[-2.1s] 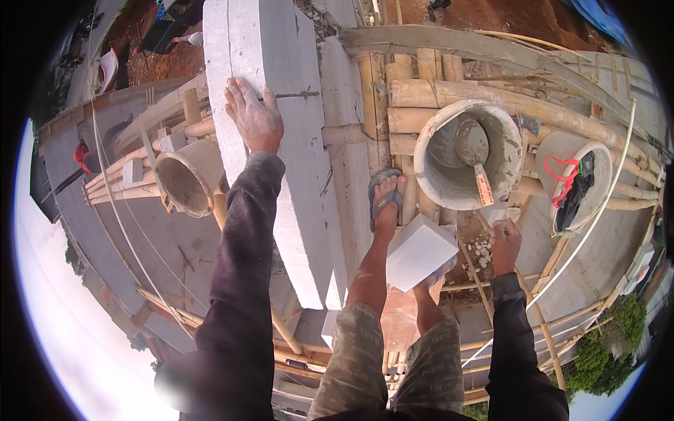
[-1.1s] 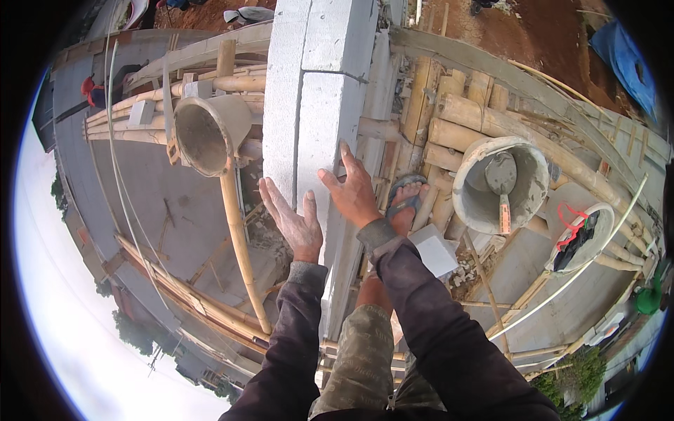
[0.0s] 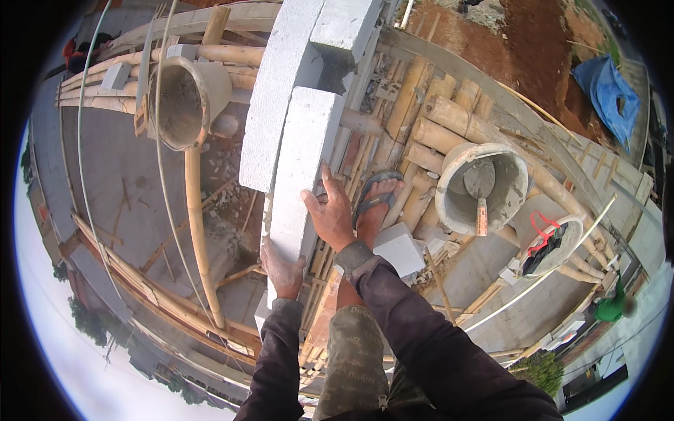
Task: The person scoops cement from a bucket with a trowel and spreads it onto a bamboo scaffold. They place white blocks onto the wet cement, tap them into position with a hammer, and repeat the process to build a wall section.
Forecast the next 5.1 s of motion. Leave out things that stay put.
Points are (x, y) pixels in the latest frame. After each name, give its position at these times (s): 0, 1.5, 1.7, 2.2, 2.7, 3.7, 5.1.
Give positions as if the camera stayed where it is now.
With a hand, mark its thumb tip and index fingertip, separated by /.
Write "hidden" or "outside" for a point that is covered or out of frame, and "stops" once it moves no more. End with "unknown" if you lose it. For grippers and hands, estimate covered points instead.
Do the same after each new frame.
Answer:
long white concrete block: (303, 177) (323, 132) (320, 129) (305, 153) (290, 162) (312, 144) (314, 180)
hammer with wooden handle: hidden hidden hidden hidden (520, 193) (384, 135) (336, 30)
left hand: (301, 257)/(267, 236) (308, 226)/(273, 201) (307, 222)/(269, 195) (296, 221)/(264, 183) (290, 224)/(256, 181) (297, 225)/(263, 184) (293, 219)/(269, 197)
right hand: (304, 194)/(325, 164) (320, 153)/(349, 128) (314, 148)/(344, 123) (458, 245)/(460, 244) (492, 207)/(499, 207) (362, 172)/(371, 168) (372, 96)/(358, 67)

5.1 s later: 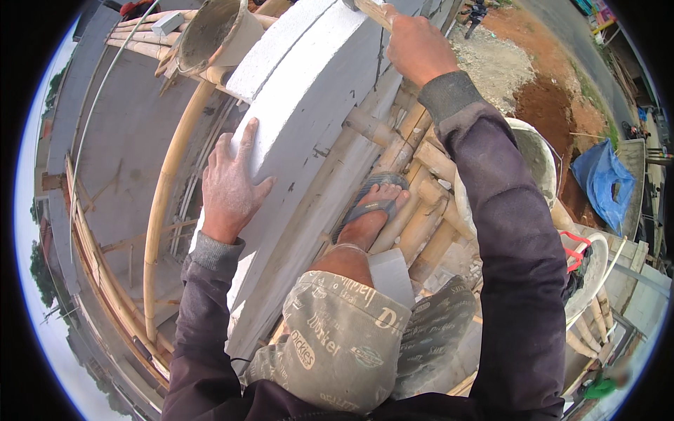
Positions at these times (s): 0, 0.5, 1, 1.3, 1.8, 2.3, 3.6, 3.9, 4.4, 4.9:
long white concrete block: (307, 124) (292, 129) (297, 121) (297, 122) (314, 107) (253, 156) (204, 248) (211, 255) stops
hammer with wooden handle: (373, 12) (360, 29) (355, 33) (370, 40) (416, 162) (423, 168) (419, 165) (329, 199) (297, 190) (318, 145)
left hand: (263, 171)/(250, 110) (262, 180)/(250, 122) (263, 180)/(250, 122) (261, 185)/(248, 125) (273, 160)/(261, 98) (225, 196)/(209, 106) (204, 328)/(163, 294) (212, 327)/(174, 295) stops
right hand: (398, 34)/(389, 9) (387, 55)/(391, 36) (389, 69)/(376, 33) (386, 83)/(395, 47) (409, 189)/(418, 175) (417, 196)/(430, 184) (415, 197)/(425, 187) (347, 218)/(347, 201) (311, 203)/(314, 190) (330, 166)/(335, 152)

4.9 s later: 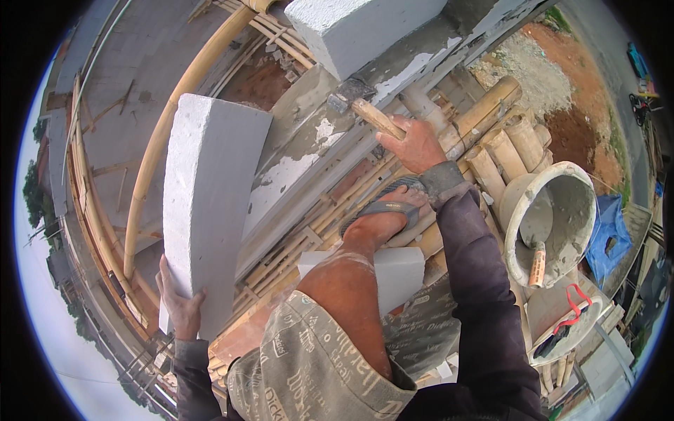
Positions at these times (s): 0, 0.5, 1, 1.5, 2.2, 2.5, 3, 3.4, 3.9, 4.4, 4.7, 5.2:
hammer with wooden handle: (369, 113) (395, 89) (420, 59) (467, 81) (461, 40) (460, 31) (421, 58) (466, 26) (462, 29) (408, 75) (474, 57) (385, 103)
right hand: (378, 142)/(385, 126) (405, 114)/(412, 102) (424, 83)/(429, 85) (457, 85)/(448, 86) (455, 61)/(462, 62) (463, 57)/(471, 53) (435, 85)/(442, 81) (472, 54)/(479, 52) (468, 59)/(473, 51) (418, 103)/(433, 99) (465, 75)/(473, 82) (379, 127)/(390, 126)

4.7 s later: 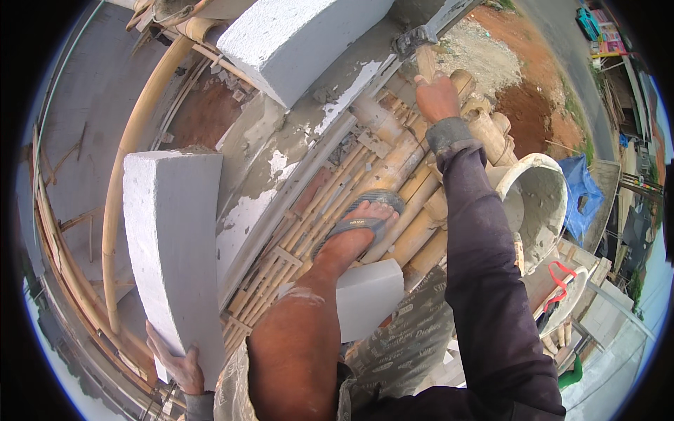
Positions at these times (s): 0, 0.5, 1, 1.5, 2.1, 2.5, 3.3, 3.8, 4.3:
hammer with wooden handle: (424, 58) (336, 123) (287, 159) (279, 191) (402, 193) (415, 248) (427, 255) stops
cement trowel with orange handle: (515, 226) (515, 226) (515, 226) (515, 226) (515, 226) (515, 226) (532, 204) (498, 217) (491, 145)
right hand: (416, 79)/(425, 83) (334, 149)/(344, 145) (292, 185)/(303, 176) (298, 203)/(308, 189) (400, 214)/(408, 205) (422, 259)/(430, 247) (536, 225)/(535, 223) (511, 243)/(514, 244) (495, 186)/(493, 199)

